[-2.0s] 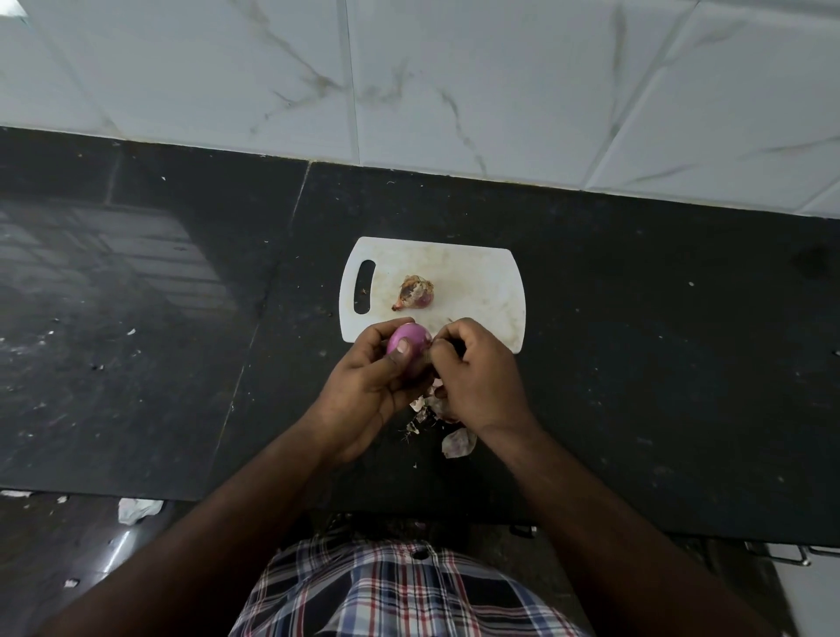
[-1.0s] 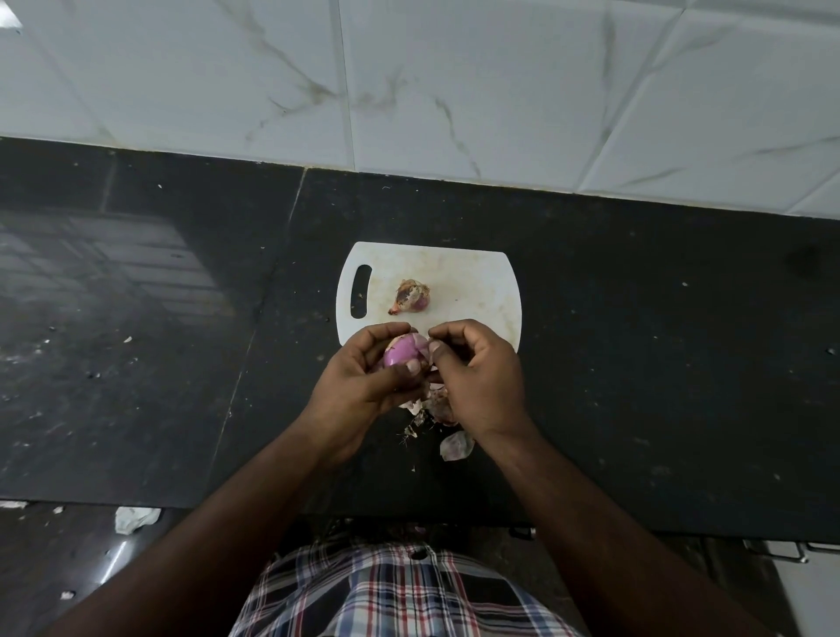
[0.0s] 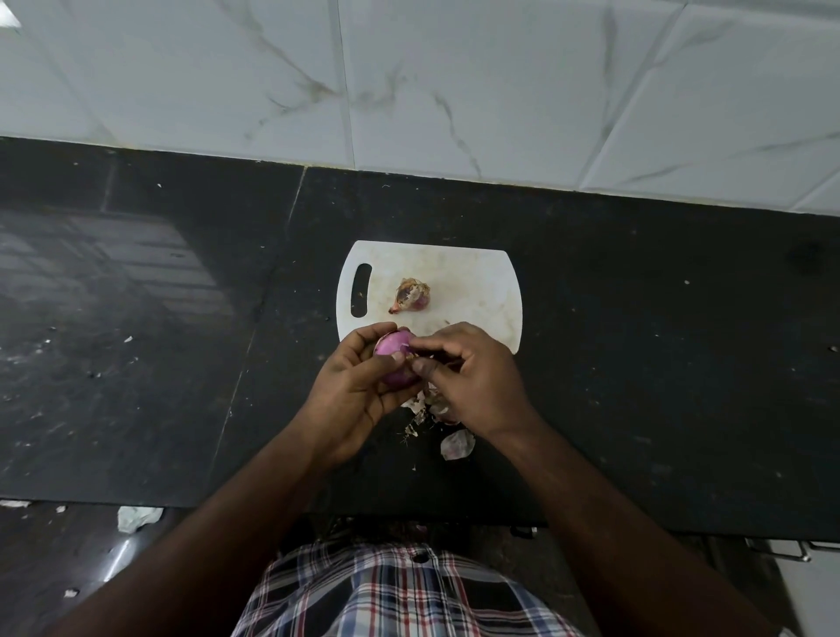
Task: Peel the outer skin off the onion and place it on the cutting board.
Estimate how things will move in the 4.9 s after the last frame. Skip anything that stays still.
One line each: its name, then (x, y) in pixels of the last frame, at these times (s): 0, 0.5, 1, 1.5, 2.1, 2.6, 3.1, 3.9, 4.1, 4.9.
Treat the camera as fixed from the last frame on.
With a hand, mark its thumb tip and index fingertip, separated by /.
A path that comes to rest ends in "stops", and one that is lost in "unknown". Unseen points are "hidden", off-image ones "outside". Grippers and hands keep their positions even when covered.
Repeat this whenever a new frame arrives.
left hand: (404, 359)/(401, 330) (400, 357)/(404, 338) (385, 352)/(399, 339) (390, 348)/(402, 332) (393, 352)/(401, 335) (392, 356)/(401, 340) (388, 355)/(401, 340) (405, 374)/(406, 333) (414, 383)/(414, 333) (412, 385)/(417, 335)
right hand: (416, 360)/(409, 335) (435, 345)/(425, 323) (456, 341)/(447, 328) (411, 375)/(415, 353) (407, 371)/(414, 344) (416, 365)/(417, 363) (457, 348)/(455, 344) (403, 372)/(414, 336) (431, 350)/(426, 350) (413, 358)/(415, 339)

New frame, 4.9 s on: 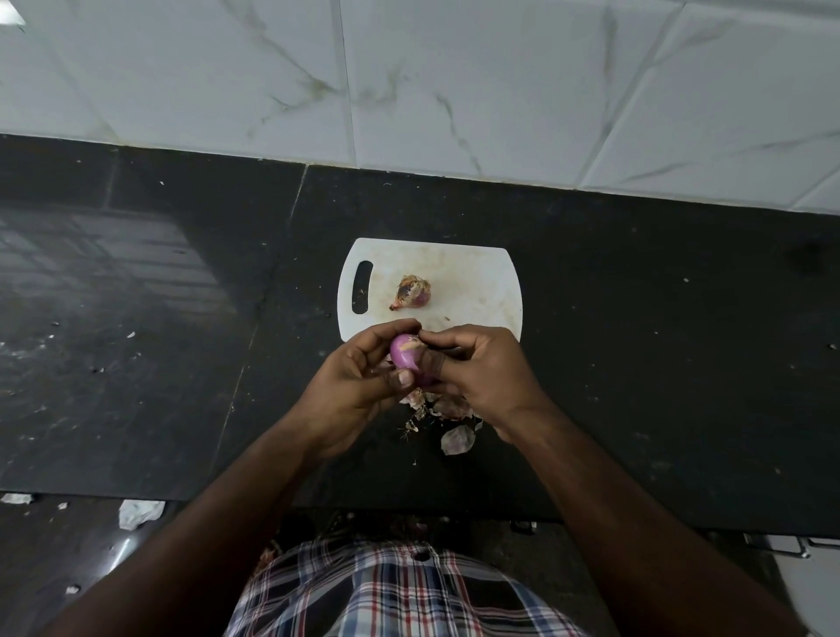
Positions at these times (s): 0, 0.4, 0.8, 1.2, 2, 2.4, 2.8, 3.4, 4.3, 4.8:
purple onion: (411, 356) (413, 364) (412, 364) (404, 358) (402, 343) (405, 332) (410, 341) (413, 351) (418, 348) (409, 358)
left hand: (413, 379)/(418, 330) (418, 386)/(422, 333) (413, 368)/(418, 334) (409, 366)/(423, 329) (414, 376)/(415, 331) (412, 350)/(422, 325) (423, 364)/(430, 334) (419, 377)/(434, 342) (421, 370)/(426, 335) (410, 357)/(418, 334)
right hand: (414, 352)/(416, 334) (413, 346)/(420, 340) (430, 332)/(422, 325) (424, 337)/(417, 315) (427, 328)/(419, 316) (427, 323)/(422, 305) (430, 339)/(420, 318) (426, 348)/(427, 329) (418, 347)/(416, 309) (434, 356)/(419, 319)

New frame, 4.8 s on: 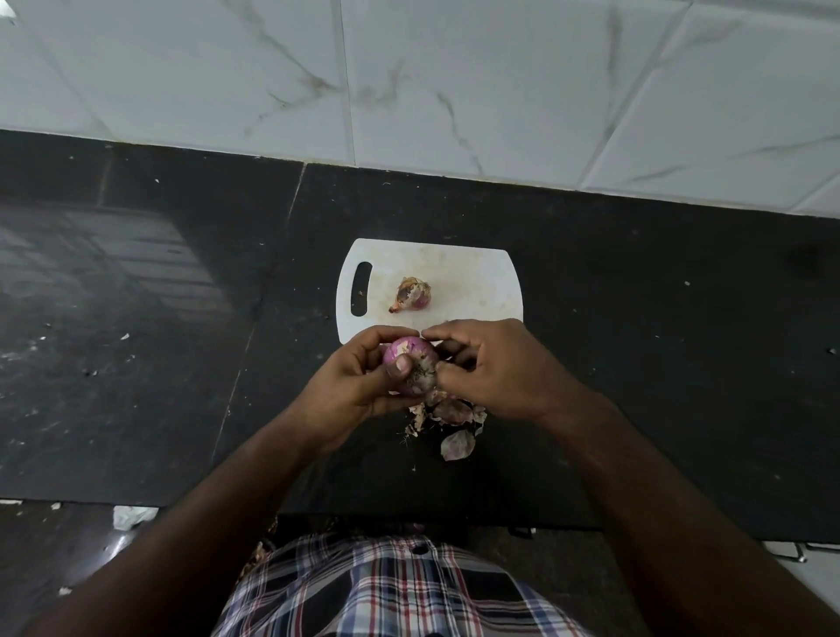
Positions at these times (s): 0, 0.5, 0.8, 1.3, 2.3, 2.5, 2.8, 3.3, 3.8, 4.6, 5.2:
purple onion: (409, 364) (412, 363) (411, 362) (410, 357) (417, 349) (419, 349) (418, 349) (406, 341) (402, 341) (415, 356) (416, 357)
left hand: (410, 363)/(418, 340) (414, 359)/(422, 339) (411, 359)/(422, 340) (405, 350)/(419, 331) (421, 392)/(427, 325) (422, 387)/(430, 321) (422, 387)/(426, 323) (418, 371)/(416, 314) (403, 357)/(410, 321) (421, 395)/(420, 333) (431, 393)/(426, 328)
right hand: (435, 363)/(419, 324) (431, 364)/(421, 329) (429, 364)/(419, 330) (449, 350)/(435, 322) (424, 362)/(422, 325) (422, 356)/(425, 321) (437, 357)/(426, 321) (429, 352)/(432, 315) (429, 337)/(429, 306) (434, 365)/(418, 326) (433, 346)/(425, 333)

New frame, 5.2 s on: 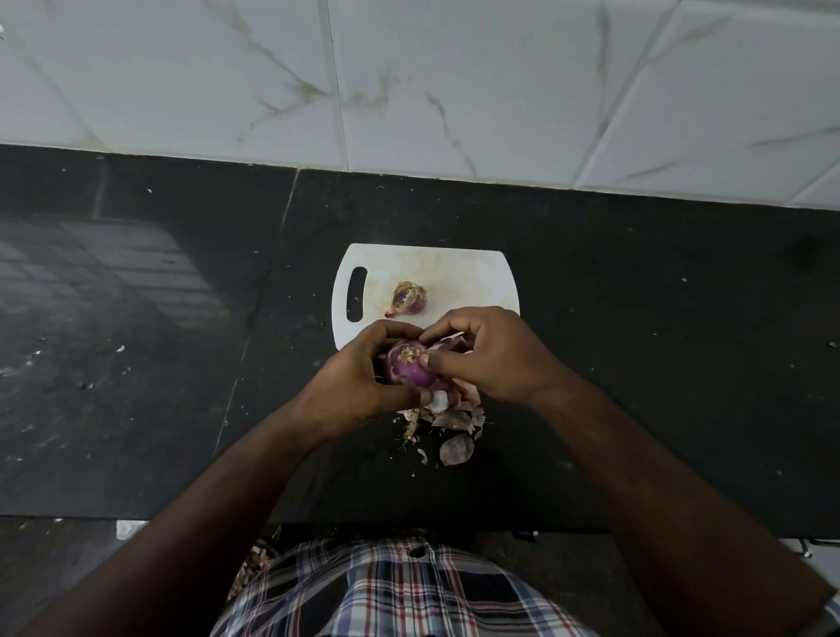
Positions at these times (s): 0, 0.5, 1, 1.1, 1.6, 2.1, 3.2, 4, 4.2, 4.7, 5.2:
purple onion: (411, 364) (407, 346) (402, 348) (403, 349) (404, 344) (393, 340) (395, 343) (391, 348) (395, 352) (395, 352) (381, 344)
left hand: (426, 400)/(420, 335) (424, 383)/(405, 317) (420, 380)/(412, 318) (422, 380)/(413, 320) (423, 376)/(409, 317) (397, 361)/(403, 309) (398, 359)/(400, 318) (411, 358)/(410, 318) (398, 344)/(406, 320) (389, 339)/(406, 330) (356, 326)/(392, 335)
right hand: (428, 352)/(419, 340) (439, 336)/(425, 324) (411, 348)/(405, 311) (412, 352)/(404, 312) (434, 332)/(419, 312) (425, 331)/(424, 311) (407, 354)/(401, 309) (411, 340)/(409, 312) (426, 355)/(409, 320) (425, 350)/(408, 313) (435, 348)/(427, 327)

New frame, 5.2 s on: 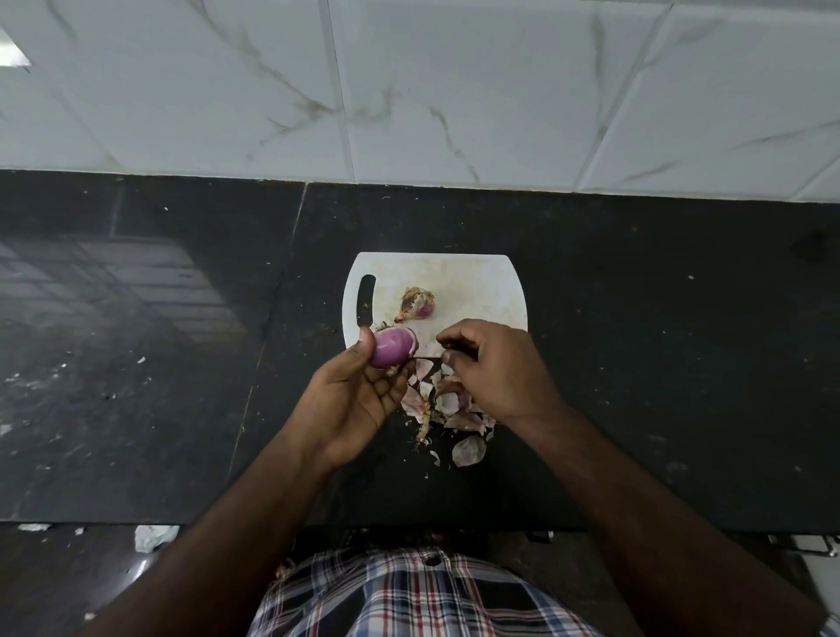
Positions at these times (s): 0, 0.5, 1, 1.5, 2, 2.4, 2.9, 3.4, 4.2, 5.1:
purple onion: (392, 347) (402, 361) (387, 358) (400, 364) (408, 359) (406, 359) (405, 361) (399, 355) (411, 357) (406, 363)
left hand: (368, 329)/(403, 338) (410, 352)/(417, 342) (414, 355)/(401, 337) (428, 404)/(415, 346) (425, 394)/(420, 340) (428, 395)/(423, 342) (420, 403)/(423, 326) (426, 389)/(413, 330) (436, 388)/(421, 330) (424, 394)/(417, 333)
right hand: (445, 349)/(436, 328) (420, 366)/(407, 335) (441, 344)/(427, 329) (424, 374)/(410, 335) (438, 358)/(414, 331) (432, 342)/(424, 336) (424, 352)/(417, 318) (429, 366)/(441, 375) (434, 352)/(439, 366) (457, 355)/(436, 339)

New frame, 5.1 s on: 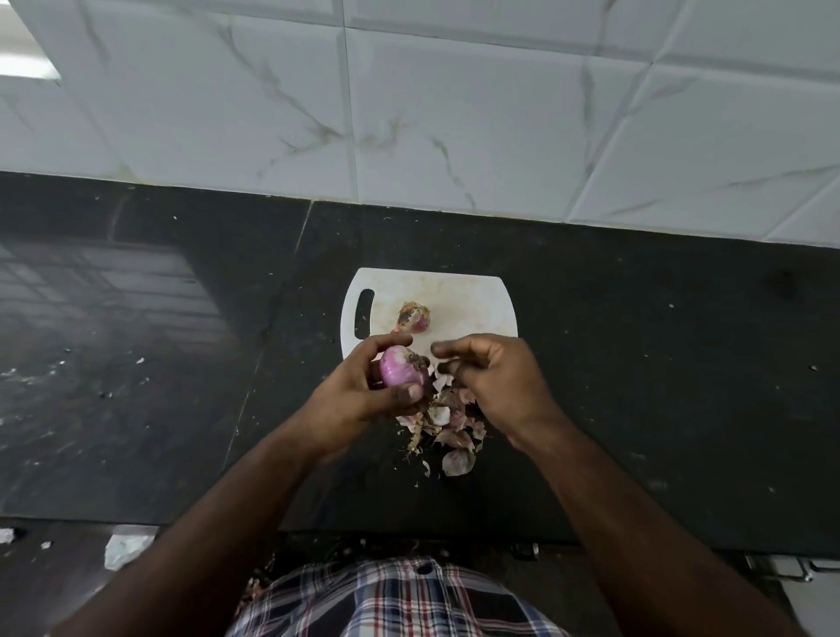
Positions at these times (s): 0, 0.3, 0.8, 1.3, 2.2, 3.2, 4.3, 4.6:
purple onion: (403, 369) (411, 370) (399, 355) (403, 361) (399, 359) (400, 367) (403, 363) (407, 352)
left hand: (419, 398)/(414, 342) (432, 395)/(424, 350) (399, 351)/(411, 346) (401, 344)/(415, 356) (406, 349)/(414, 357) (401, 384)/(407, 340) (403, 358)/(411, 335) (390, 332)/(414, 358)
right hand: (451, 364)/(433, 348) (433, 357)/(416, 345) (410, 372)/(418, 326) (406, 366)/(396, 333) (414, 357)/(403, 344) (420, 363)/(410, 343) (427, 369)/(418, 345) (424, 357)/(423, 321)

